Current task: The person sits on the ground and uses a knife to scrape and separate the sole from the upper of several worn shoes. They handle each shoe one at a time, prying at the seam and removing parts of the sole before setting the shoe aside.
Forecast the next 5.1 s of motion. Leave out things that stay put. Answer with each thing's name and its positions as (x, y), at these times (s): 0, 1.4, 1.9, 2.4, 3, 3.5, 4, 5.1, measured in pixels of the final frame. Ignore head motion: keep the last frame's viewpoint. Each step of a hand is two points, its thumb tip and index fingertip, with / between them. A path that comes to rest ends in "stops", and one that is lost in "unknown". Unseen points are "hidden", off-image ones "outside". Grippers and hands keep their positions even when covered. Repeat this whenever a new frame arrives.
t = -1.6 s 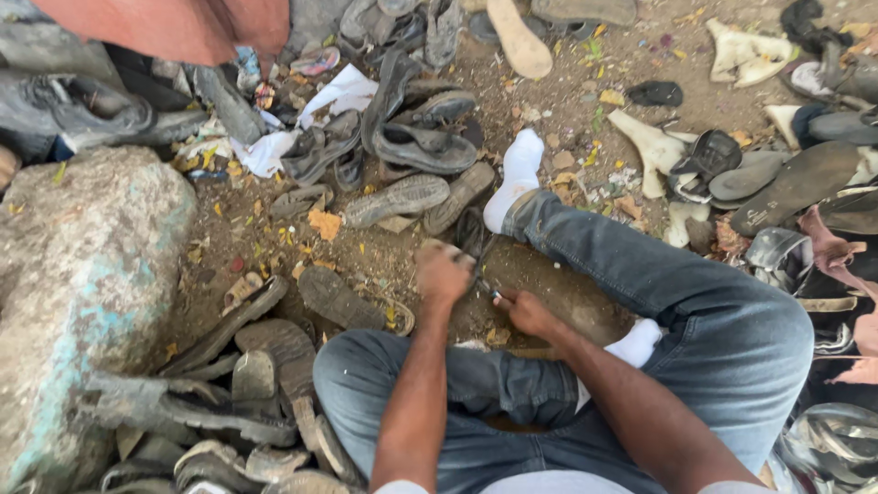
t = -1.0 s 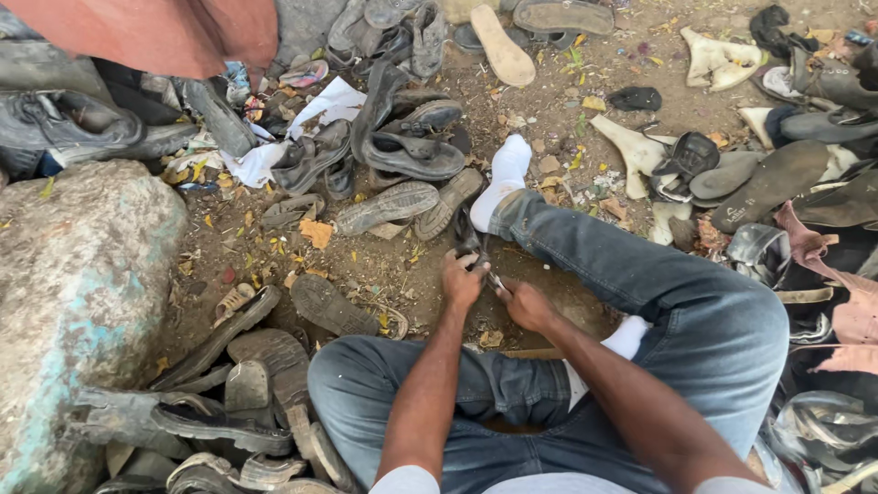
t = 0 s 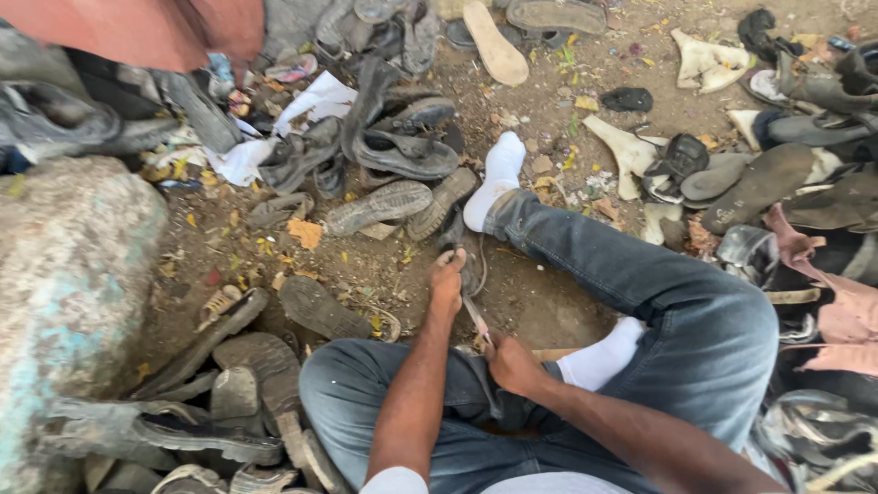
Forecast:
knife: (479, 322) hidden hidden (503, 315) (523, 323) (533, 298) (505, 299) (511, 263)
dark worn shoe upper: (454, 247) (448, 241) (434, 263) (386, 295) hidden hidden hidden hidden
brown shoe sole: (475, 268) (473, 252) (473, 252) (473, 252) (472, 250) (367, 279) hidden hidden
dusty beige shoe with treaded sole: (379, 209) (379, 209) (379, 209) (379, 209) (379, 209) (379, 209) (376, 208) (449, 248)
left hand: (465, 238)/(468, 239) (455, 256)/(442, 255) (444, 267)/(435, 270) (410, 284)/(397, 293) (467, 243)/(455, 250) (379, 307)/(387, 303) (371, 206)/(357, 216) (457, 263)/(441, 243)
right hand: (479, 329)/(476, 322) (470, 276)/(477, 277) (483, 299)/(484, 295) (521, 329)/(501, 308) (524, 331)/(518, 319) (547, 312)/(541, 293) (527, 316)/(522, 301) (522, 287)/(524, 267)

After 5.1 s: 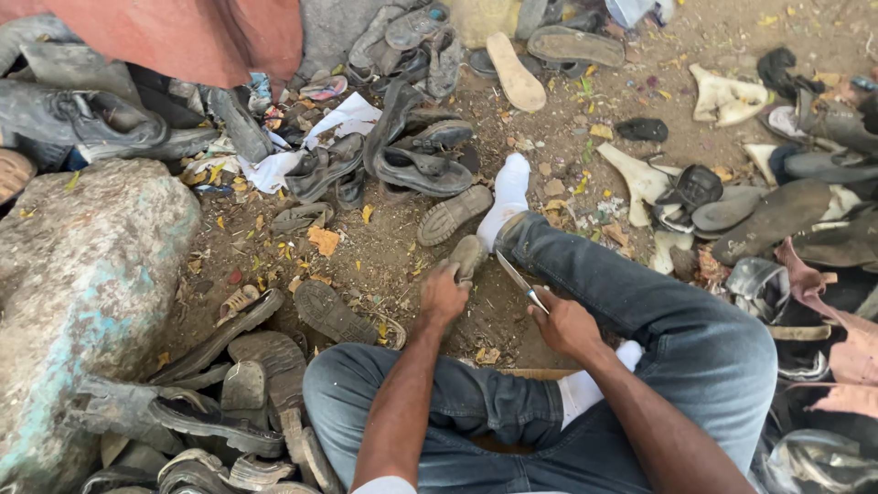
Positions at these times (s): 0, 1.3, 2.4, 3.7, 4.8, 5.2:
knife: (521, 283) (529, 258) (525, 262) (505, 272) (486, 262) (489, 273)
dusty beige shoe with treaded sole: (462, 265) (468, 270) (468, 269) (463, 284) (464, 296) (466, 294)
left hand: (469, 280)/(454, 259) (444, 245)/(455, 245) (447, 258)/(443, 240) (481, 275)/(452, 253) (481, 288)/(457, 266) (482, 285)/(459, 264)
right hand: (531, 307)/(535, 287) (514, 292)/(521, 299) (507, 286)/(514, 288) (508, 292)/(511, 274) (490, 291)/(495, 270) (490, 298)/(495, 275)

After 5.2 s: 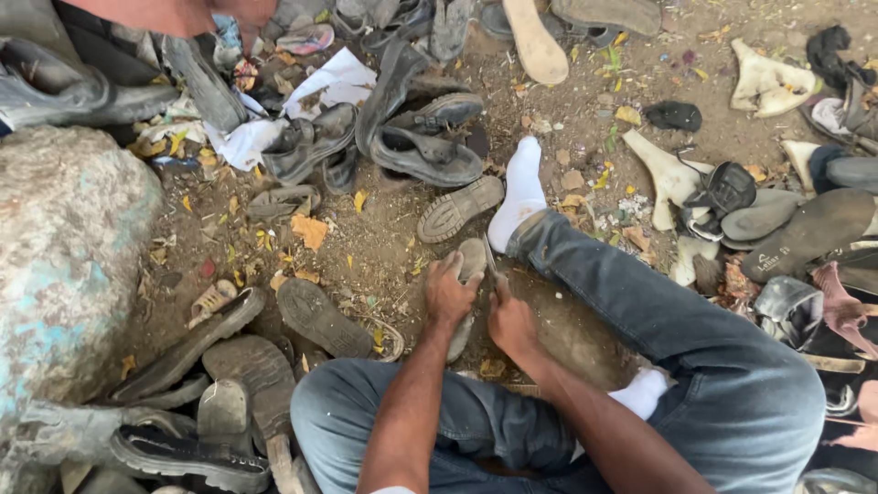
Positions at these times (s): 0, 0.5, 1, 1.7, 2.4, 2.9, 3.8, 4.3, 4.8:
knife: (491, 262) (497, 264) (494, 253) (494, 278) (491, 276) (488, 275) (490, 312) (495, 303) (518, 271)
left hand: (482, 274)/(458, 249) (472, 260)/(465, 245) (468, 258)/(460, 246) (470, 256)/(462, 243) (482, 242)/(460, 243) (471, 239)/(463, 253) (465, 229)/(458, 239) (492, 243)/(466, 245) (478, 235)/(465, 247)
right hand: (490, 289)/(497, 264) (492, 292)/(503, 268) (496, 284)/(505, 253) (489, 297)/(494, 277) (511, 330)/(515, 327) (494, 298)/(498, 277) (497, 332)/(495, 317) (504, 328)/(506, 314) (524, 300)/(524, 282)

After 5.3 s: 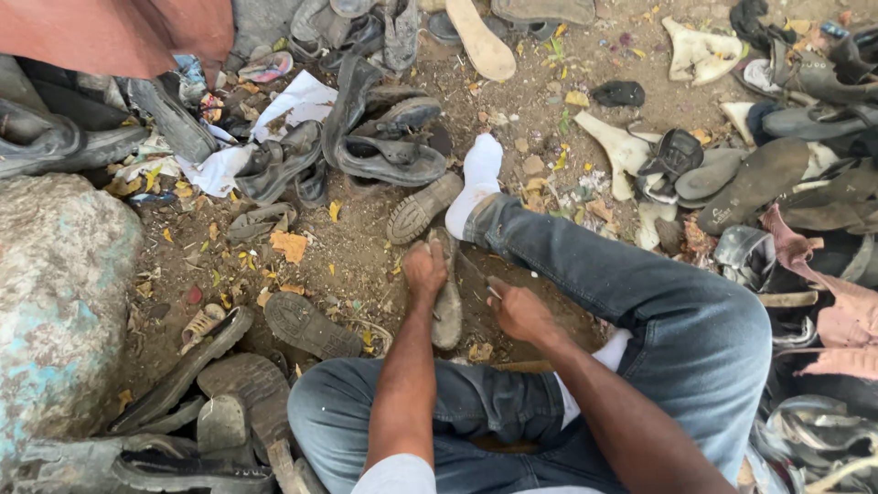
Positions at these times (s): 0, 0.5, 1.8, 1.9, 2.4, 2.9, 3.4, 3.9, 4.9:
knife: (483, 281) (460, 272) (488, 327) (489, 326) (491, 350) (491, 334) (489, 302) (487, 327) (500, 324)
dusty beige shoe with treaded sole: (446, 290) (448, 296) (453, 290) (452, 292) (454, 290) (446, 271) (452, 260) (457, 264) (461, 259)
left hand: (439, 229)/(438, 249) (441, 233)/(439, 254) (438, 228)/(435, 244) (437, 227)/(435, 244) (435, 227)/(435, 242) (466, 265)/(420, 248) (458, 246)/(435, 248) (454, 246)/(431, 243) (434, 236)/(435, 251)
right hand: (488, 296)/(487, 276) (465, 287)/(465, 275) (490, 330)/(483, 315) (490, 335)/(484, 326) (495, 364)/(488, 347) (492, 338)/(489, 325) (497, 318)/(491, 302) (495, 347)/(493, 329) (507, 358)/(513, 332)

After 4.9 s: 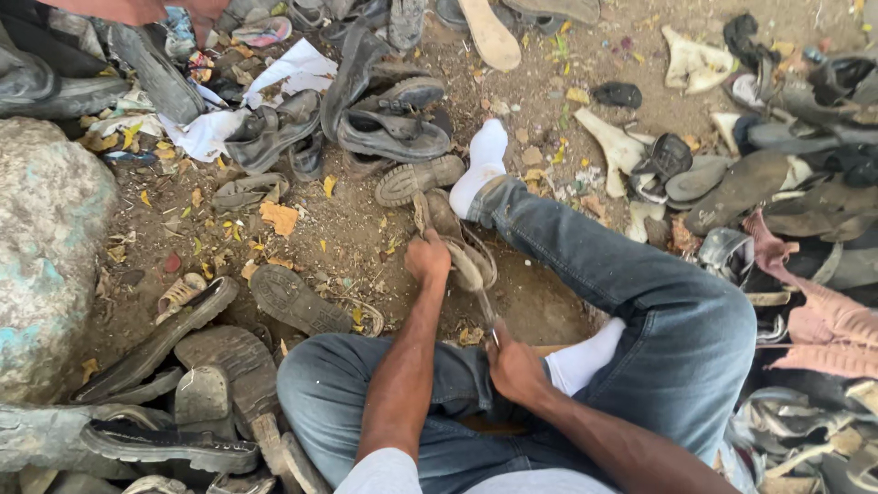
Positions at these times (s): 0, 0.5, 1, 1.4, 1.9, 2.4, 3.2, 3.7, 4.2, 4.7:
knife: (487, 313) (501, 266) (496, 251) (495, 244) (532, 227) (470, 272) (461, 272) (474, 285) (479, 278) (465, 256)
dusty beige shoe with treaded sole: (451, 247) (446, 243) (451, 238) (441, 256) (383, 236) (386, 240) (390, 241) (396, 237) (406, 252) (406, 252)
left hand: (427, 221)/(426, 237) (420, 220)/(418, 233) (481, 259)/(484, 243) (489, 255)/(472, 260) (447, 209)/(427, 229) (436, 199)/(420, 227) (445, 202)/(425, 224) (435, 178)/(426, 208) (464, 231)/(433, 225) (461, 224)/(438, 224)
right hand: (492, 346)/(499, 322) (494, 307)/(510, 269) (476, 283)/(495, 240) (490, 275)/(503, 242) (519, 267)/(530, 237) (480, 296)/(483, 275) (467, 291)/(470, 291) (477, 311)/(478, 301) (483, 298)/(485, 288) (470, 277)/(471, 266)

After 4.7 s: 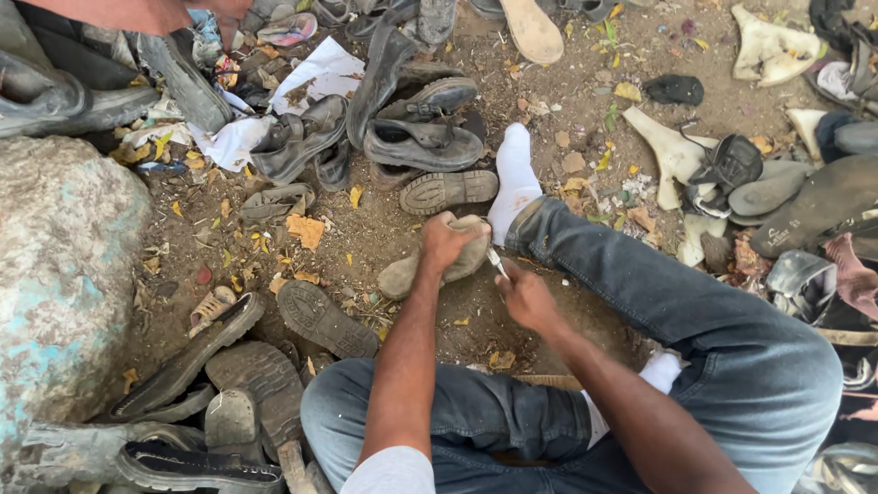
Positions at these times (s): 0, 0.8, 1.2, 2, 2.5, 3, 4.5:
knife: (497, 262) (479, 281) (475, 278) (488, 292) (487, 303) (488, 303) (484, 317)
dusty beige shoe with treaded sole: (435, 258) (439, 256) (447, 245) (459, 252) (456, 252) (447, 242) (444, 253)
left hand: (493, 229)/(469, 228) (475, 202)/(457, 221) (447, 185)/(436, 214) (462, 208)/(451, 214) (440, 200)/(441, 207) (478, 242)/(425, 218) (449, 233)/(430, 242)
right hand: (502, 284)/(503, 272) (476, 300)/(480, 291) (475, 297)/(475, 286) (488, 298)/(485, 292) (490, 325)/(489, 318) (490, 319)/(490, 297) (490, 331)/(486, 315)

